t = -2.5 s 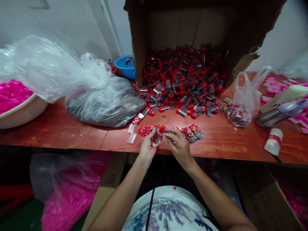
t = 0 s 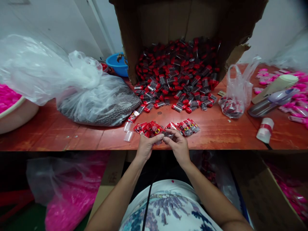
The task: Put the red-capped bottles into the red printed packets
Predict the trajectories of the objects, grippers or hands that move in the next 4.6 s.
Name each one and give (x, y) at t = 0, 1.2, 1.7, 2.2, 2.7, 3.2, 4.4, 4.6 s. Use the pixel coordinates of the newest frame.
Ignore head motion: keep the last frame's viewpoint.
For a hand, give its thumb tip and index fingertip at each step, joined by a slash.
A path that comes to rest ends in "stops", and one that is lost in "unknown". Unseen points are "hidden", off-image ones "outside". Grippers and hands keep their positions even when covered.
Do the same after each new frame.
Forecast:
stack of red printed packets: (154, 130) (158, 138) (170, 134) (219, 152) (192, 138) (160, 133) (151, 131) (156, 128)
bunch of filled red packets: (186, 127) (186, 127) (180, 126) (234, 153) hidden hidden hidden hidden
red-capped bottle: (166, 134) (173, 130) hidden hidden hidden hidden hidden hidden
red-capped bottle: hidden hidden hidden hidden hidden (179, 107) (167, 136) (169, 137)
left hand: (163, 135)/(160, 131) (165, 138)/(162, 132) (177, 138)/(172, 125) (220, 159)/(223, 144) (205, 143)/(198, 135) (165, 130)/(161, 128) (158, 129)/(153, 127) (163, 129)/(157, 126)
right hand: (164, 138)/(165, 131) (173, 136)/(175, 129) (178, 131)/(180, 119) (230, 159)/(234, 147) (201, 147)/(202, 141) (179, 115)/(176, 112) (167, 140)/(165, 133) (172, 141)/(169, 134)

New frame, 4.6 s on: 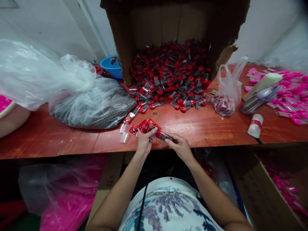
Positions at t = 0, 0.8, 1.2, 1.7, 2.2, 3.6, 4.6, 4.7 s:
stack of red printed packets: (150, 128) (155, 131) (156, 132) (154, 134) (153, 131) (150, 135) (148, 132) (149, 133)
red-capped bottle: (164, 137) (166, 136) (166, 134) (166, 130) (174, 126) stops
left hand: (158, 129)/(152, 126) (165, 134)/(161, 132) (166, 135)/(162, 131) (161, 135)/(158, 129) (160, 129)/(156, 125) (153, 128)/(150, 128) (158, 134)/(151, 124) (157, 133)/(150, 124)
right hand: (166, 140)/(164, 133) (170, 141)/(169, 134) (171, 138)/(170, 132) (172, 132)/(171, 128) (162, 131)/(159, 125) (165, 139)/(162, 131) (165, 143)/(161, 132) (165, 144)/(161, 133)

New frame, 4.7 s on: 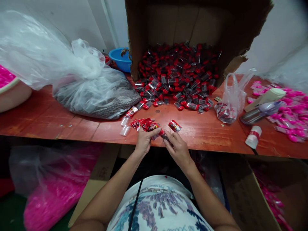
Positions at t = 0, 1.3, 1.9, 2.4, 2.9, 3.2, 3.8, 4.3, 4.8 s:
red-capped bottle: (165, 135) (163, 132) (168, 128) (169, 128) (169, 128) (169, 128) hidden hidden hidden
red-capped bottle: hidden hidden hidden hidden (184, 119) (190, 123) (170, 132) stops
left hand: (160, 129)/(154, 120) (163, 133)/(160, 129) (161, 129)/(158, 123) (159, 121)/(155, 120) (154, 121)/(153, 121) (158, 123)/(156, 123) (160, 123)/(156, 124) (166, 129)/(160, 122) (165, 131)/(160, 121)
right hand: (166, 141)/(163, 130) (164, 139)/(162, 131) (165, 133)/(167, 124) (176, 114)/(172, 108) (181, 123)/(179, 122) (188, 124)/(187, 123) (170, 137)/(169, 126) (170, 137)/(169, 130) (170, 138)/(169, 130)

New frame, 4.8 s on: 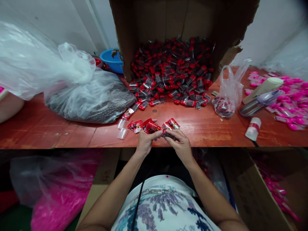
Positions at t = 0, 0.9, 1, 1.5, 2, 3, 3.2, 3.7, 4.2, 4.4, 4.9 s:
red-capped bottle: (167, 133) (165, 132) (164, 132) (173, 123) hidden hidden hidden hidden hidden hidden hidden
left hand: (162, 132)/(156, 121) (163, 132)/(159, 127) (163, 133)/(160, 127) (160, 132)/(157, 126) (160, 124)/(155, 122) (158, 123)/(156, 124) (158, 124)/(154, 124) (159, 125)/(153, 120) (162, 127)/(152, 118) (162, 126)/(156, 122) (162, 130)/(155, 121)
right hand: (167, 138)/(166, 130) (164, 137)/(165, 125) (164, 137)/(164, 126) (171, 127)/(172, 121) (170, 117)/(166, 114) (169, 135)/(168, 124) (167, 137)/(165, 126) (167, 137)/(166, 128) stops

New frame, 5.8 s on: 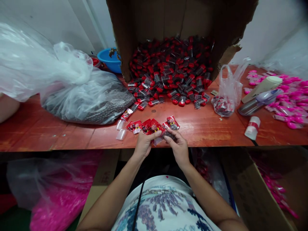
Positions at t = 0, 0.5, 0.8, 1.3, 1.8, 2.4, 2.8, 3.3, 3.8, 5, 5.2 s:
red-capped bottle: hidden hidden hidden hidden hidden (181, 109) (168, 126) (167, 129) (169, 131) (166, 130) (165, 129)
left hand: (162, 132)/(156, 124) (161, 131)/(157, 128) (164, 133)/(160, 127) (159, 129)/(155, 122) (158, 122)/(155, 120) (152, 120)/(149, 120) (157, 122)/(155, 121) (158, 122)/(156, 123) (163, 127)/(156, 121) (163, 129)/(160, 127) (162, 129)/(159, 126)
right hand: (166, 137)/(167, 130) (163, 138)/(163, 128) (164, 135)/(162, 126) (164, 131)/(162, 124) (161, 122)/(160, 123) (181, 109)/(178, 108) (170, 127)/(169, 119) (165, 132)/(165, 125) (165, 133)/(166, 129) (166, 134)/(166, 124) (166, 134)/(165, 124)

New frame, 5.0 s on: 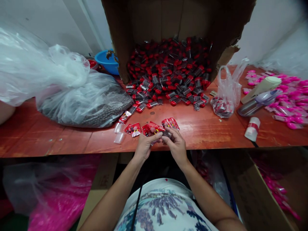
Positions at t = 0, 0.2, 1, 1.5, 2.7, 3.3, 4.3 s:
stack of red printed packets: (151, 130) (150, 130) (142, 133) (144, 129) (151, 132) (150, 133) (149, 130)
red-capped bottle: (165, 133) (163, 132) (160, 129) hidden hidden hidden hidden
left hand: (161, 133)/(158, 131) (161, 133)/(158, 130) (149, 131)/(147, 126) (150, 127)/(147, 124) (154, 125)/(152, 126) (154, 126)/(151, 126) (156, 127)/(152, 126)
right hand: (164, 138)/(165, 128) (164, 138)/(163, 127) (163, 132)/(162, 127) (153, 127)/(150, 123) (165, 140)/(164, 129) (166, 139)/(166, 128) (164, 140)/(164, 130)

